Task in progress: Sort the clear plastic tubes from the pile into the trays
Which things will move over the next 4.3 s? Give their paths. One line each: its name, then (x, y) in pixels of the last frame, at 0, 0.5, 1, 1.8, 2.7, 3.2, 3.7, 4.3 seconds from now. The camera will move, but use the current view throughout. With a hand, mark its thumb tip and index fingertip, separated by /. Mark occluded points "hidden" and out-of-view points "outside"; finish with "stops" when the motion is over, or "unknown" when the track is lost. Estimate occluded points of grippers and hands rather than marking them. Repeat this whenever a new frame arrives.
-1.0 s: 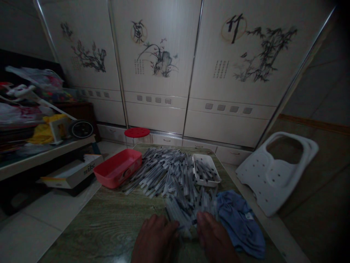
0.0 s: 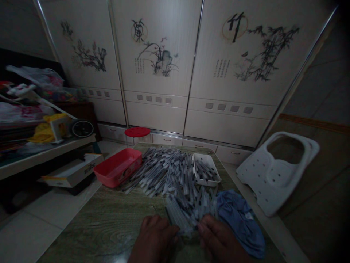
clear plastic pen tube: (186, 232) (186, 235) (186, 237) (168, 220) (170, 227) (148, 212) (166, 217) hidden
left hand: (173, 239)/(180, 237) (171, 241)/(180, 237) (172, 244)/(179, 241) (167, 230)/(174, 220) (170, 221)/(166, 224) (146, 201)/(143, 210) (162, 211)/(157, 203) (154, 215)/(155, 208)
right hand: (199, 224)/(202, 244) (196, 226)/(201, 242) (196, 226)/(203, 244) (217, 206)/(218, 204) (187, 223)/(185, 227) (207, 227)/(208, 234) (217, 217)/(213, 216) (198, 208)/(196, 213)

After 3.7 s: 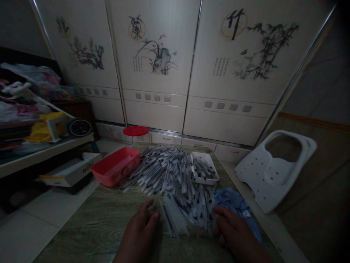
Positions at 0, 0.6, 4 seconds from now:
left hand: (159, 209)/(155, 201) (152, 214)/(153, 207) (147, 203)/(147, 211)
right hand: (215, 215)/(211, 214) (195, 206)/(193, 211) unknown

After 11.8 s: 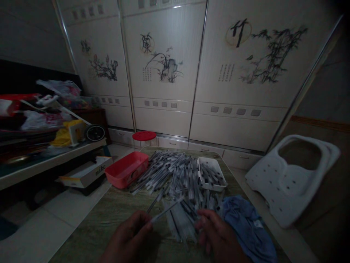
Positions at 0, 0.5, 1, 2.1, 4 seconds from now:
clear plastic pen tube: (166, 210) (182, 224) (178, 222) (177, 225) hidden
left hand: (153, 222)/(151, 232) (164, 226)/(161, 234) (159, 216)/(156, 226) (159, 217)/(155, 225) unknown
right hand: (202, 215)/(195, 217) (206, 212)/(203, 232) (201, 215)/(198, 235) (194, 225)/(198, 239) (220, 211)/(220, 216)

